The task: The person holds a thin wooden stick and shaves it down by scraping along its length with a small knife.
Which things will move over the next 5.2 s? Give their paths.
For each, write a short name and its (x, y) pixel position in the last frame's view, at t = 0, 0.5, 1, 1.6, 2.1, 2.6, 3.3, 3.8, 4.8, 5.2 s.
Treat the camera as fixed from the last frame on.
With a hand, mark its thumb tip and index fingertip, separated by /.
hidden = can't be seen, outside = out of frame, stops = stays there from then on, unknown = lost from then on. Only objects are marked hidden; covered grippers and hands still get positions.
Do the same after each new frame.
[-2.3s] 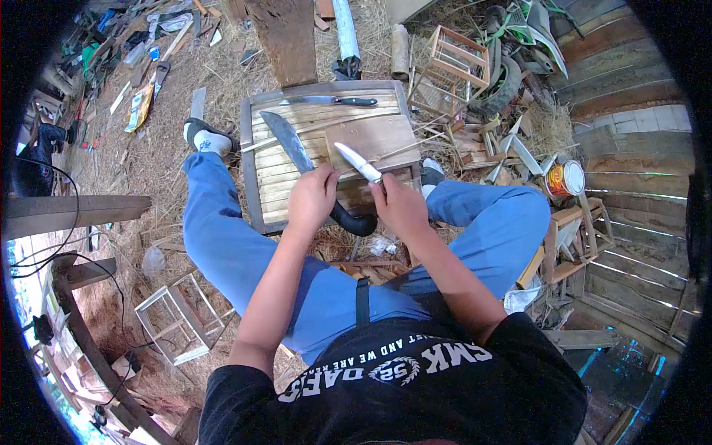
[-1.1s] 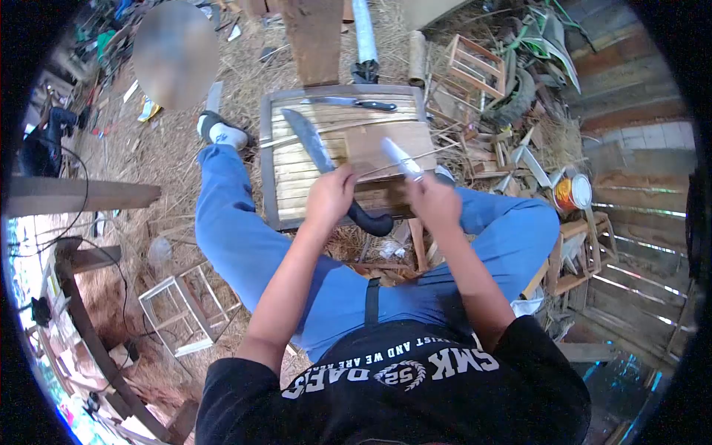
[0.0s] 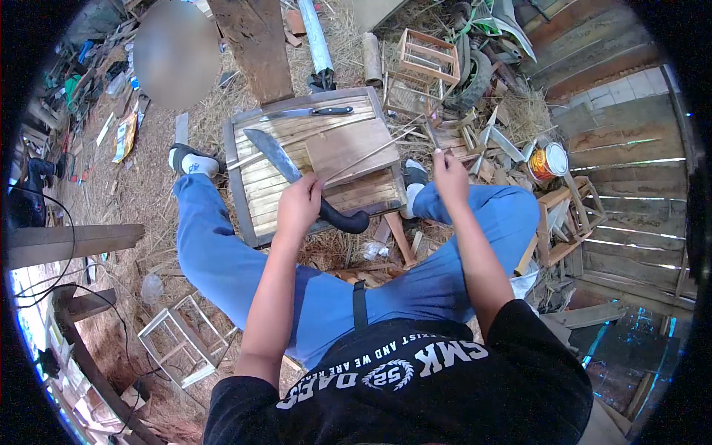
small knife with shiny blade: (433, 138) (336, 178) (343, 175) (381, 154) (340, 180) (344, 179) (397, 144) (399, 146) (438, 143) (392, 151)
left hand: (322, 181)/(315, 186) (321, 182)/(317, 185) (323, 183)/(318, 186) (317, 185)/(311, 190) (320, 187)/(316, 189) (320, 187)/(317, 187) (322, 186)/(317, 183) (318, 186)/(316, 185) (319, 187)/(316, 189) (310, 195)/(308, 195)
right hand: (437, 153)/(441, 162) (347, 190)/(363, 196) (357, 187)/(371, 193) (389, 168)/(400, 180) (352, 192)/(367, 197) (357, 193)/(373, 199) (399, 165)/(410, 177) (407, 162)/(412, 172) (442, 150)/(446, 166) (396, 161)/(397, 180)

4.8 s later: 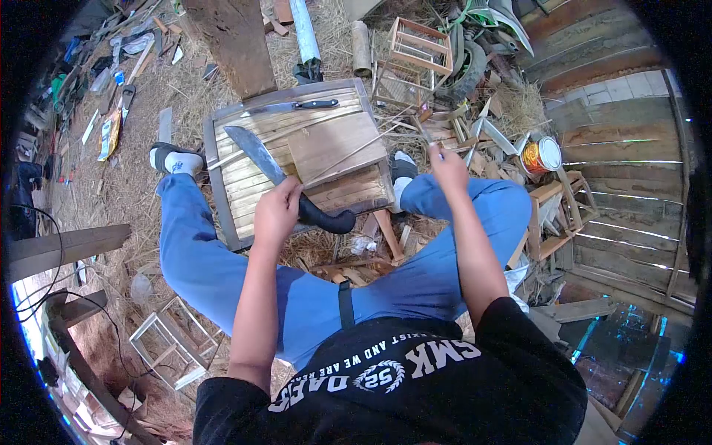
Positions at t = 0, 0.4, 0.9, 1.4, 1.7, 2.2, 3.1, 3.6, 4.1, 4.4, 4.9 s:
small knife with shiny blade: (427, 137) (379, 147) (369, 145) (379, 141) (388, 134) (389, 135) (390, 141) (360, 148) (368, 142) (348, 151) (366, 146)
thin wooden stick: (354, 154) (341, 154) (335, 161) (342, 164) (344, 162) (341, 162) (338, 165) stops
right hand: (432, 144)/(435, 161) (382, 158)/(383, 176) (381, 157)/(377, 167) (389, 157)/(390, 158) (395, 149)/(397, 151) (394, 148)/(397, 155) (393, 157)/(391, 168) (364, 164)/(368, 175) (374, 157)/(376, 169) (357, 167)/(359, 178) (369, 164)/(369, 177)

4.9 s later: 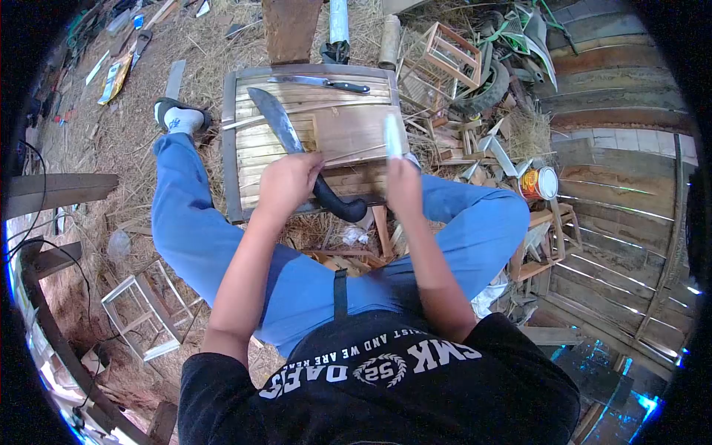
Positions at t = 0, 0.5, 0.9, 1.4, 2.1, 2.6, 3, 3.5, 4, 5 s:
small knife with shiny blade: (393, 139) (377, 143) (391, 138) (396, 138) (397, 136) (387, 140) (367, 147) (358, 148) (347, 151) (404, 136)
right hand: (392, 157)/(388, 170) (379, 161)/(379, 172) (393, 154)/(391, 169) (398, 155)/(396, 167) (398, 152)/(395, 163) (390, 157)/(387, 170) (372, 164)/(370, 178) (371, 165)/(370, 176) (358, 165)/(360, 176) (405, 152)/(400, 165)

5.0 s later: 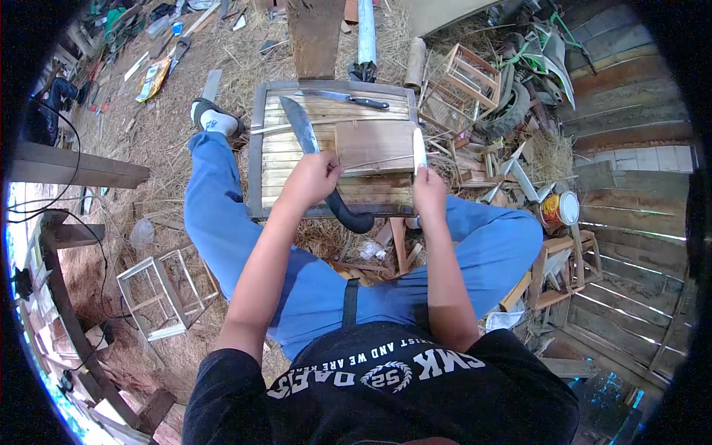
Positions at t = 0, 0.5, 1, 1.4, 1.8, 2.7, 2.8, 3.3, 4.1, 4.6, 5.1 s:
small knife with shiny blade: (419, 151) (427, 152) (423, 151) (414, 152) (364, 162) (422, 149) (385, 159) (398, 156) (382, 157) (366, 165) (362, 165)
right hand: (420, 166)/(416, 180) (424, 166)/(420, 177) (420, 167)/(416, 179) (413, 169)/(410, 180) (372, 176)/(372, 187) (421, 165)/(416, 176) (388, 174)/(388, 185) (400, 172)/(398, 183) (388, 173)/(388, 186) (374, 175)/(378, 189) (373, 177)/(374, 190)

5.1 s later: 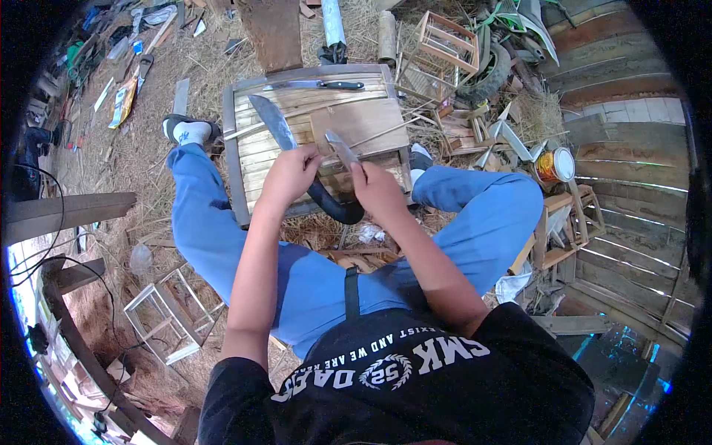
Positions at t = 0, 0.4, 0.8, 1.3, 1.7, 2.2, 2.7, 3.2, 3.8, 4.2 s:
small knife with shiny blade: (344, 152) (403, 126) (370, 134) (333, 157) (384, 140) (354, 150) (405, 128) (398, 137) (383, 141) (369, 153)
thin wooden stick: (372, 138) (362, 142) (364, 141) (365, 140) (362, 142) (373, 146) (374, 143) (384, 138) (389, 136) (392, 133)
right hand: (357, 163)/(361, 176) (404, 142)/(403, 155) (380, 150)/(381, 162) (343, 171)/(349, 182) (391, 152)/(396, 161) (364, 164)/(379, 175) (411, 145)/(419, 162) (407, 154)/(412, 168) (394, 156)/(401, 169) (379, 165)/(388, 176)

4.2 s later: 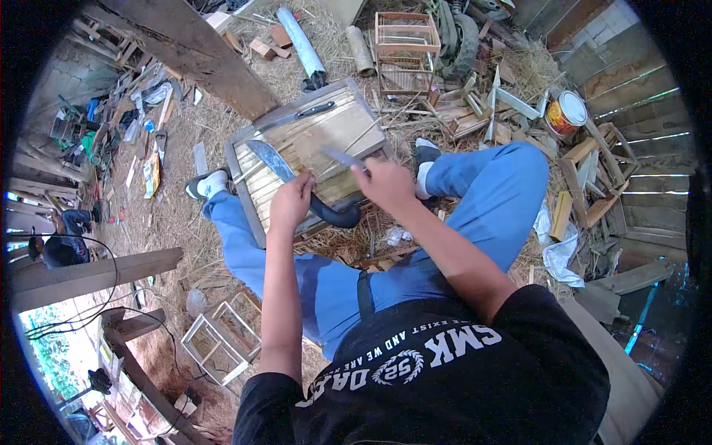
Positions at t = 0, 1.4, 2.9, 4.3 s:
small knife with shiny blade: (346, 159) (339, 153) (376, 120) (378, 124)
thin wooden stick: (363, 135) (350, 143) (343, 147) (343, 149)
right hand: (356, 167)/(372, 174) (351, 161)/(367, 167) (387, 131)/(392, 137) (383, 135)/(388, 143)

